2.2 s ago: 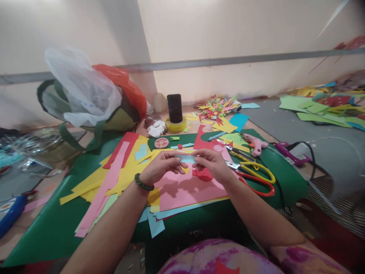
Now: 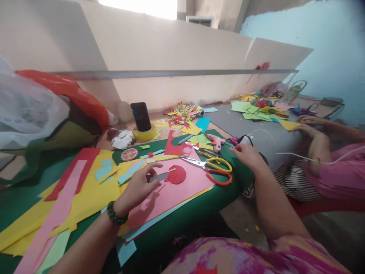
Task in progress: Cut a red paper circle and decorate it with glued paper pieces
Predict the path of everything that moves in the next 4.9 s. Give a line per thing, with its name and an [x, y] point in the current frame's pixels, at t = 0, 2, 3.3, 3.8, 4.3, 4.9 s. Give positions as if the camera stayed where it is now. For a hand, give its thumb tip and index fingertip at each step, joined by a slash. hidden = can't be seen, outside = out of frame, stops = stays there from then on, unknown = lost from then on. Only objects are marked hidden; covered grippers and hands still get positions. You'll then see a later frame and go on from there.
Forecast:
small light blue paper piece: [160, 177] [157, 195] [157, 195] [154, 179] [149, 166] [151, 163]
pink hot glue gun: [217, 142] hidden [188, 178] [224, 133] [219, 137] [214, 140]
left hand: [161, 177]/[163, 170] [150, 194]/[151, 196] [150, 195]/[150, 196] [154, 178]/[148, 180] [148, 163]/[143, 167] [150, 161]/[150, 158]

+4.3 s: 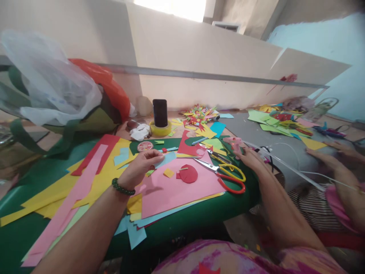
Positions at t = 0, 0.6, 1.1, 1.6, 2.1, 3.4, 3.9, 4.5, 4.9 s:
small light blue paper piece: [167, 159] [169, 156] [172, 158] [174, 159] [174, 160] [177, 164] [178, 163] [174, 166] [175, 171]
left hand: [167, 157]/[160, 160] [170, 155]/[168, 153] [174, 158]/[170, 164] [174, 161]/[173, 167] [174, 162]/[175, 166] [178, 166]/[177, 172] [178, 168]/[176, 170] [174, 166]/[171, 167] [177, 172]/[173, 173]
right hand: [236, 152]/[238, 152] [180, 169]/[168, 167] [174, 164]/[176, 167] [175, 159]/[180, 162] [175, 159]/[181, 162] [175, 163]/[178, 151] [175, 163]/[177, 150] [173, 169]/[174, 149] [177, 174]/[175, 154]

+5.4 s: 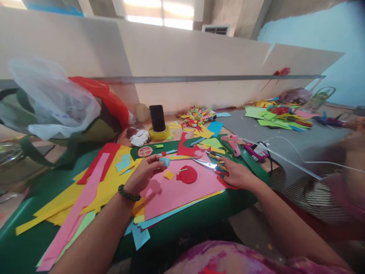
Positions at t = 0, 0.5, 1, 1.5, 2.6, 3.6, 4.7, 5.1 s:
small light blue paper piece: [165, 162] [166, 162] [170, 165] [171, 167] [172, 168] [149, 151] [153, 151] hidden
scissors with red and yellow handles: [220, 169] [234, 177] [212, 181] [208, 182] [208, 182] [230, 181] [225, 164] hidden
left hand: [168, 163]/[161, 162] [167, 163]/[162, 163] [171, 169]/[168, 167] [172, 168]/[170, 169] [172, 169]/[170, 170] [148, 152]/[145, 151] [156, 156]/[151, 154] [146, 150]/[142, 148]
right hand: [226, 177]/[219, 161] [229, 189]/[222, 168] [207, 202]/[201, 176] [202, 202]/[199, 177] [201, 197]/[200, 177] [228, 193]/[223, 176] [155, 155]/[156, 150] [160, 144]/[159, 140]

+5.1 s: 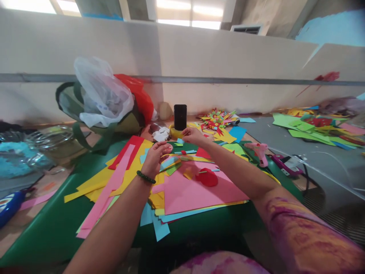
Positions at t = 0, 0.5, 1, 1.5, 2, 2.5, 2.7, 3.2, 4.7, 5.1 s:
small light green paper piece: hidden hidden hidden hidden [179, 151] [176, 151] [178, 146] [185, 144] stops
tiny red paper piece: [184, 152] [184, 151] [183, 142] [180, 144] stops
left hand: [170, 145]/[166, 143] [167, 145]/[165, 144] [168, 146]/[166, 145] [170, 146]/[167, 146] [179, 151]/[175, 151] [181, 153]/[175, 154] [179, 151]/[174, 149] [170, 146]/[167, 144] [179, 158]/[176, 152] [178, 179]/[175, 169]
right hand: [182, 142]/[181, 138] [180, 149]/[186, 149] [184, 147]/[183, 144] [185, 160]/[185, 160] [182, 151]/[182, 149] [180, 153]/[179, 147] [184, 145]/[181, 141] [189, 142]/[185, 143] [218, 188]/[214, 190] [232, 190]/[228, 189]

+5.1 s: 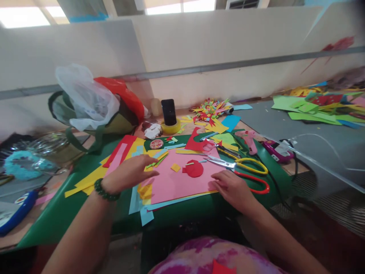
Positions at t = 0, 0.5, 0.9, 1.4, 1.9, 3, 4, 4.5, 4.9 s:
long pink paper strip: [114, 164] [114, 164] [114, 164] [114, 164] [114, 164] [114, 164] [65, 177] [185, 224] [184, 179]
left hand: [159, 172]/[158, 163] [163, 208]/[161, 188] [146, 206]/[144, 191] [162, 208]/[162, 191] [163, 199]/[165, 194] [161, 194]/[161, 190] [50, 193]/[59, 197] [183, 217]/[191, 207] [166, 189]/[172, 182]
right hand: [213, 179]/[211, 178] [239, 184]/[238, 173] [246, 184]/[246, 176] [217, 188]/[213, 178] [205, 191]/[202, 188] [194, 191]/[196, 188] [195, 188]/[194, 186] [201, 192]/[189, 186] [221, 176]/[208, 177]

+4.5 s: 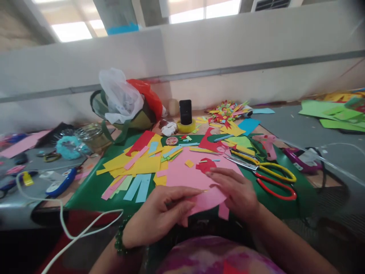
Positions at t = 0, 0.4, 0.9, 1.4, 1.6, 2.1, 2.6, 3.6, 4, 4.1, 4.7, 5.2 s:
long pink paper strip: [202, 201] [203, 169] [195, 184] [199, 185] [196, 182] [202, 181] [204, 180] [200, 180] [199, 184] [200, 184] [206, 183] [207, 181]
left hand: [198, 200]/[205, 195] [181, 179]/[187, 174] [188, 184]/[192, 184] [190, 185]/[194, 182] [184, 179]/[187, 173] [194, 184]/[195, 186] [184, 181]/[189, 183] [176, 179]/[174, 185] [176, 181]/[177, 184] [175, 182]/[180, 182] [199, 184]/[201, 182] [196, 180]/[197, 185]
right hand: [216, 184]/[204, 177] [236, 174]/[222, 172] [210, 180]/[201, 175] [214, 184]/[203, 178] [219, 181]/[210, 180] [210, 183]/[206, 181] [227, 173]/[220, 172] [228, 175]/[229, 180] [226, 177]/[221, 178] stops

